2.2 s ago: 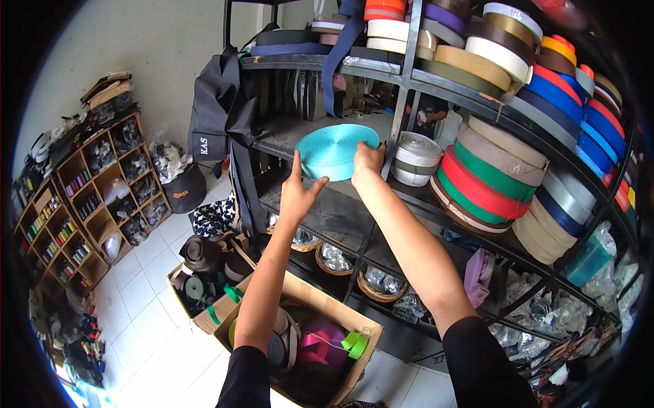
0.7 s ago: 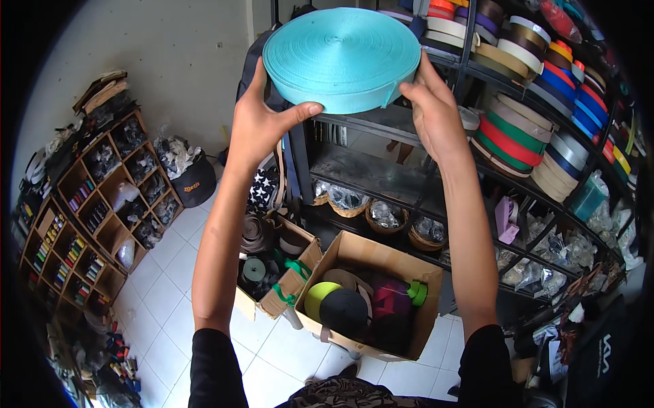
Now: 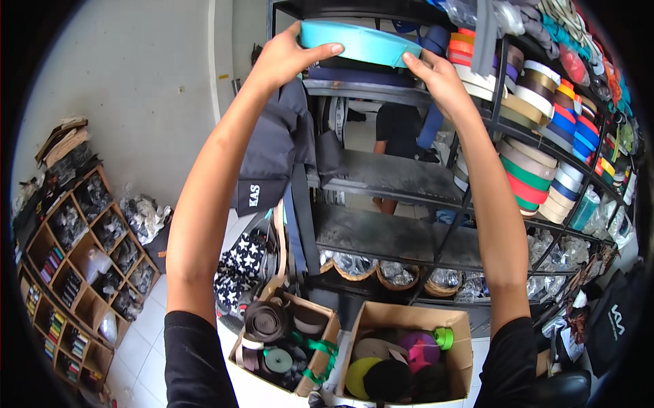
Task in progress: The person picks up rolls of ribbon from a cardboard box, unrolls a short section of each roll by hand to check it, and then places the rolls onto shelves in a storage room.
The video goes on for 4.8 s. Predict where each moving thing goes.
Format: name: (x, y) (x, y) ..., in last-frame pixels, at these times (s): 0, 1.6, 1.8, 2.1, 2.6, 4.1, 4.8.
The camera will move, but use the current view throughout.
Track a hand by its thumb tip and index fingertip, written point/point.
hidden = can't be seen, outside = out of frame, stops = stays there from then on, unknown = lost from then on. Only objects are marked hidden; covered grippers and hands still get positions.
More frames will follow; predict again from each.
black and neon yellow ribbon rolls: (380, 380) (380, 380) (380, 380) (380, 380) (382, 381) (400, 354) (446, 343)
left hand: (342, 50)/(309, 33) (329, 58)/(313, 48) (325, 132)/(324, 125) (345, 312)/(349, 305) (362, 370)/(367, 355) (372, 337)/(383, 339) (435, 334)/(430, 329)
right hand: (404, 53)/(403, 53) (389, 57)/(391, 43) (421, 174)/(421, 154) (424, 340)/(422, 336) (396, 378)/(399, 366) (418, 346)/(424, 335) (458, 353)/(455, 342)

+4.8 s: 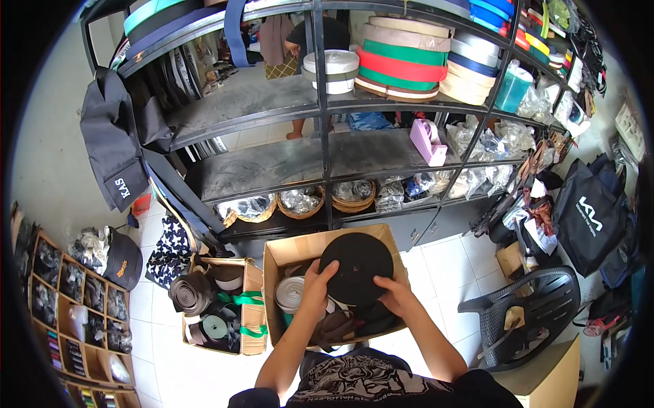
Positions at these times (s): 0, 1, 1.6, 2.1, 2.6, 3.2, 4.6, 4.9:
black and neon yellow ribbon rolls: (356, 269) (287, 49) (326, 46) hidden hidden hidden hidden hidden
light grey ribbon roll: (292, 294) (292, 294) (292, 294) (292, 294) (292, 294) (292, 293) (288, 251) (287, 253)
left hand: (334, 263)/(333, 257) (268, 41)/(268, 46) (301, 31)/(300, 43) (299, 36)/(310, 47) (253, 84)/(261, 96) (290, 315)/(282, 314) unknown
right hand: (374, 279)/(373, 265) (392, 224)/(383, 222) (405, 264)/(396, 263) (396, 273)/(389, 272) (365, 298)/(361, 298) (301, 286)/(303, 271) (334, 252)/(331, 232) (317, 253)/(302, 199)

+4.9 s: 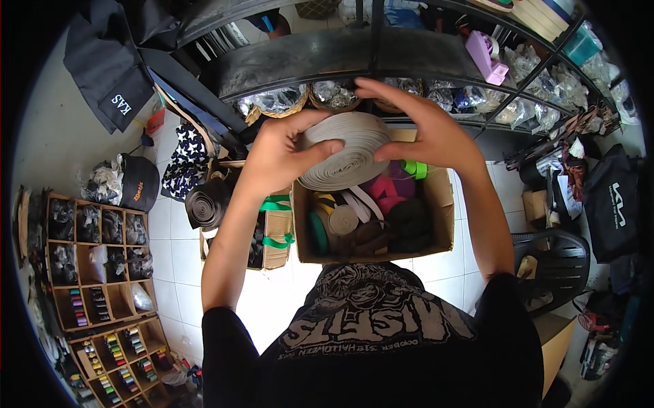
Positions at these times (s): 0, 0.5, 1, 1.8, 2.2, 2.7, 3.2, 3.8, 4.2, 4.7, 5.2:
light grey ribbon roll: (342, 151) (330, 164) (319, 161) (307, 94) (336, 82) (363, 168) (357, 174) (349, 165) (320, 189) (304, 185) (312, 118)
left hand: (335, 148)/(334, 123) (321, 156)/(318, 125) (307, 151)/(301, 121) (242, 74)/(259, 59) (279, 93)/(285, 81) (351, 152)/(345, 131) (339, 151)/(331, 125) (331, 156)/(325, 133) (327, 169)/(324, 155) (302, 162)/(291, 141) (281, 87)/(285, 82)
right hand: (375, 153)/(361, 80) (380, 147)/(357, 113) (406, 113)/(376, 101) (367, 129)/(389, 71) (375, 87)/(397, 46) (365, 147)/(356, 103) (363, 138)/(361, 110) (363, 122)/(355, 109) (382, 141)/(360, 128) (386, 157)/(360, 145) (363, 122)/(367, 77)

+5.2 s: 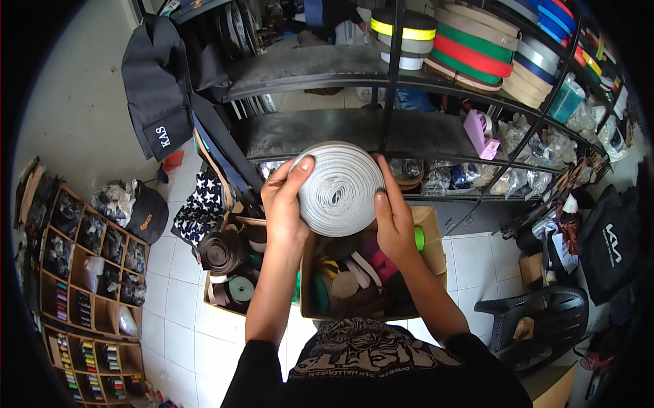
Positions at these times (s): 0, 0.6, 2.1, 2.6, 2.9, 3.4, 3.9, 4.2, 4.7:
light grey ribbon roll: (337, 190) (391, 125) (401, 9) hidden hidden hidden hidden hidden hidden
brown ribbon roll: (368, 299) (368, 299) (368, 299) (368, 299) (368, 299) (366, 294) (373, 247) (360, 226) (356, 268)
left hand: (315, 162)/(316, 157) (348, 104)/(369, 101) (366, 22)/(369, 2) (331, 186)/(332, 179) (334, 286)/(331, 278) (363, 298)/(360, 287) (363, 255)/(358, 239) (349, 233)/(350, 222) (359, 243)/(361, 238)
right hand: (372, 195)/(378, 160) (376, 176)/(443, 113) (398, 13)/(417, 3) (424, 181)/(420, 179) (370, 290)/(368, 283) (374, 301)/(367, 287) (374, 255)/(374, 231) (373, 236)/(383, 210) (368, 256)/(360, 236)

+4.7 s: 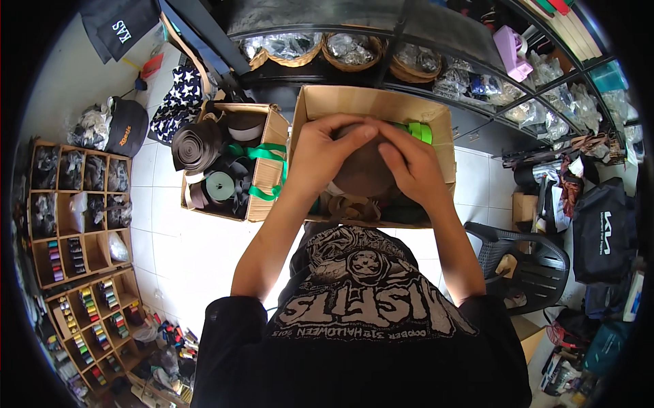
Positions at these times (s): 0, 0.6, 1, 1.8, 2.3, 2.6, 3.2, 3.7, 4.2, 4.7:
brown ribbon roll: (365, 163) (351, 152) (359, 99) (306, 49) (288, 35) (272, 34) (279, 36) (317, 28) (344, 73) (328, 79)
left hand: (368, 130)/(370, 125) (345, 115)/(353, 112) (301, 77)/(329, 72) (222, 29)/(264, 13) (204, 24)/(241, 5) (192, 28)/(224, 9) (195, 22)/(234, 7) (212, 8)/outside (358, 52)/(344, 24) (303, 10)/(303, 18)
right hand: (379, 149)/(370, 121) (383, 131)/(370, 101) (380, 110)/(399, 64) (431, 106)/(431, 70) (415, 122)/(419, 98) (421, 141)/(436, 122) (378, 184)/(385, 167) (353, 43)/outside (362, 82)/(359, 18) (365, 76)/(357, 13)

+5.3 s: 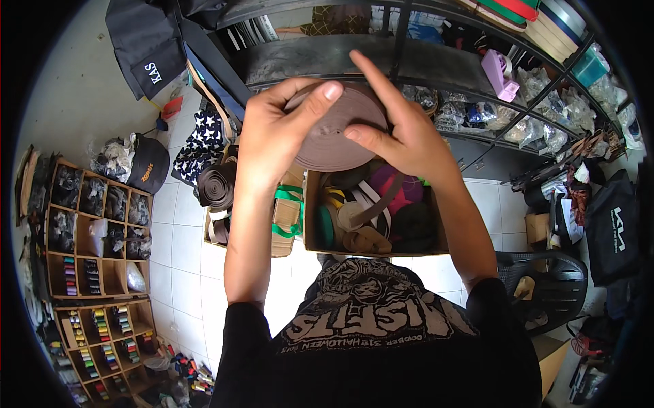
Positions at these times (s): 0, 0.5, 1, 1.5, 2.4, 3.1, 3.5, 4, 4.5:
brown ribbon roll: (337, 129) (345, 134) (340, 105) (353, 92) (340, 76) (409, 45) outside outside outside
left hand: (336, 87)/(334, 91) (337, 84)/(346, 84) (280, 67)/(312, 66) (288, 75)/(323, 72) (286, 67)/(314, 64) (359, 34)/(370, 20) outside outside outside
right hand: (347, 136)/(356, 57) (359, 121)/(353, 72) (356, 117)/(366, 56) (380, 88)/(389, 56) (350, 102)/(383, 60) (391, 86)/(442, 35) outside outside outside

